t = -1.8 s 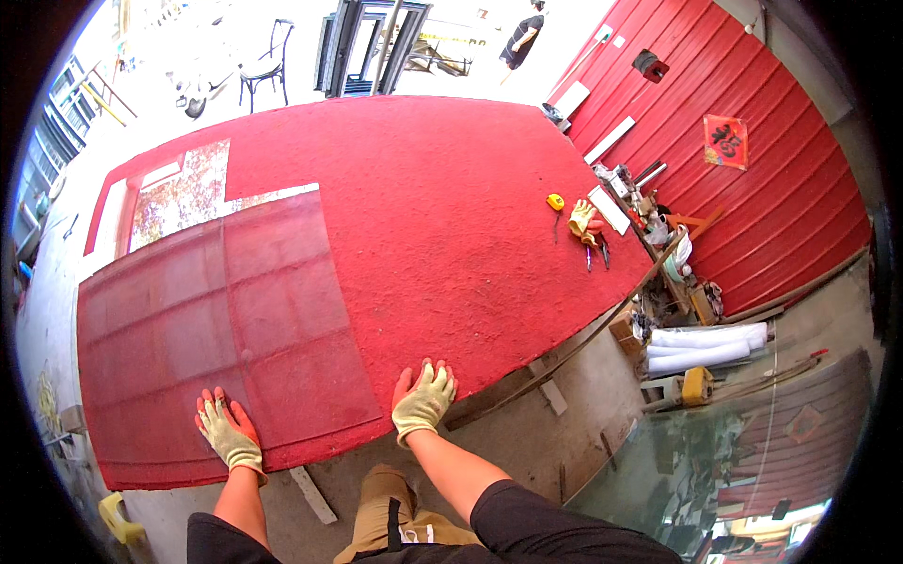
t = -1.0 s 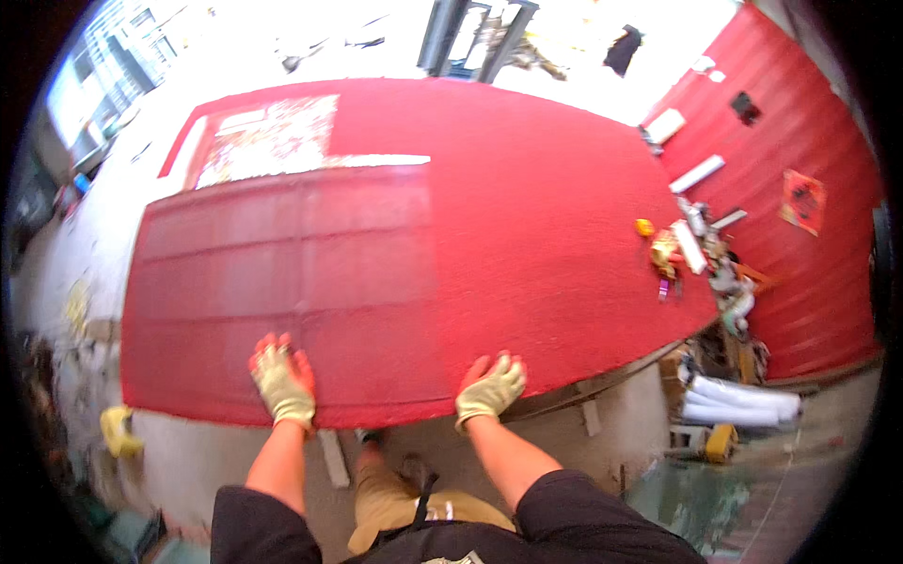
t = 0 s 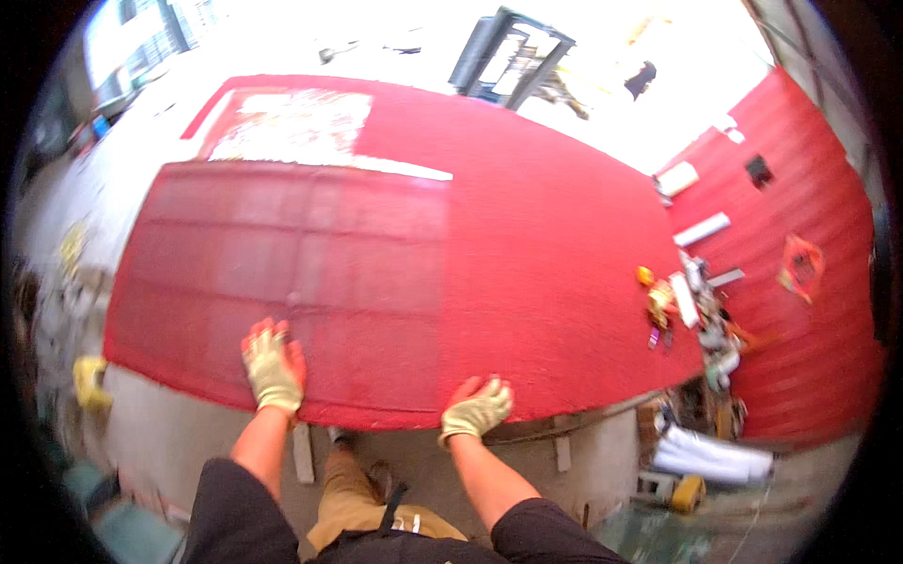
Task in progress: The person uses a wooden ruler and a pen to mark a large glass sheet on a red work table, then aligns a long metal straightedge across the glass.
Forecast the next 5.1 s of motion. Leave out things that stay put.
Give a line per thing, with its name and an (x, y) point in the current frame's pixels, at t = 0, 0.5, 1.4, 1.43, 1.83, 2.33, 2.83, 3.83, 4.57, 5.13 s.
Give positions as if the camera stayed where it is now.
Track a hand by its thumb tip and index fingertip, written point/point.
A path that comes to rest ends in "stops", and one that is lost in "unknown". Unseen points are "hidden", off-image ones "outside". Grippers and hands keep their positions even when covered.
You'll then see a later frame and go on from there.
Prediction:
left hand: (291, 349)/(282, 326) (287, 347)/(276, 324) (287, 348)/(276, 324) (287, 348)/(276, 324) (288, 348)/(276, 325) (290, 341)/(278, 320) (288, 342)/(278, 321) (671, 448)/(761, 413) (706, 500)/(781, 460) (528, 480)/(542, 472)

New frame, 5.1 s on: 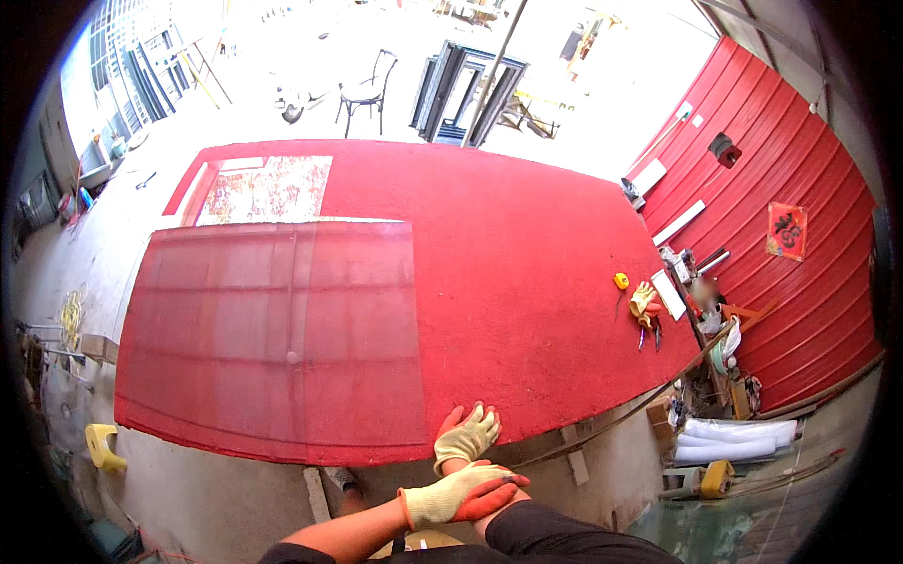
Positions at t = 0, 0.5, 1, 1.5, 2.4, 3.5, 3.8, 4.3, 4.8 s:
large glass sheet: (277, 333) (277, 333) (277, 333) (277, 333) (277, 333) (277, 333) (277, 360) (272, 369) (277, 378)
left hand: (511, 493)/(527, 485) (519, 479)/(511, 463) (526, 468)/(515, 483) (504, 443)/(497, 433) (384, 428)/(379, 425) (233, 423)/(214, 408) (232, 426)/(214, 413) (236, 390)/(221, 380) (235, 385)/(218, 376)
right hand: (462, 410)/(482, 405) (470, 410)/(488, 406) (463, 404)/(480, 400) (471, 402)/(488, 397) (468, 402)/(486, 398) (498, 385)/(511, 381) stops

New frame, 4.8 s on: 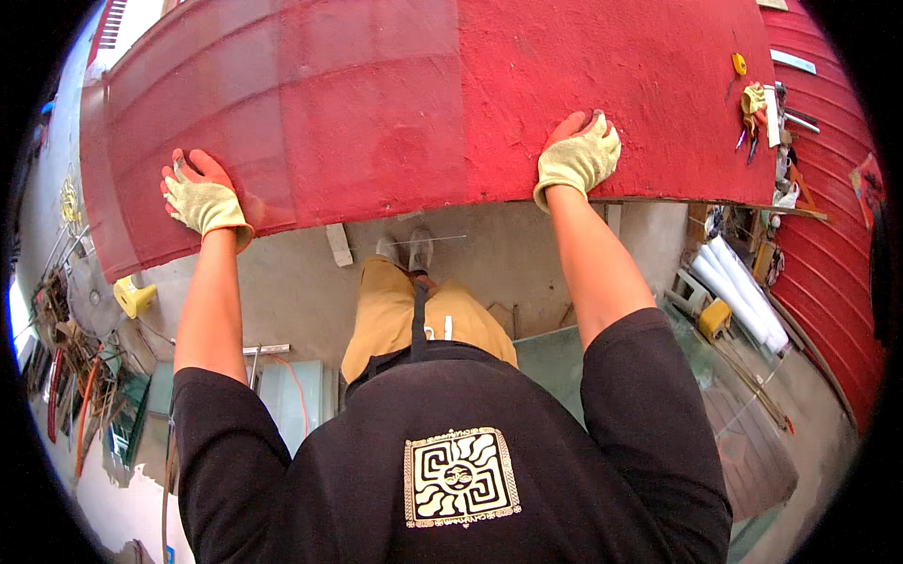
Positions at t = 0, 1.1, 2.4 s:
large glass sheet: (275, 106) (279, 178) (228, 110)

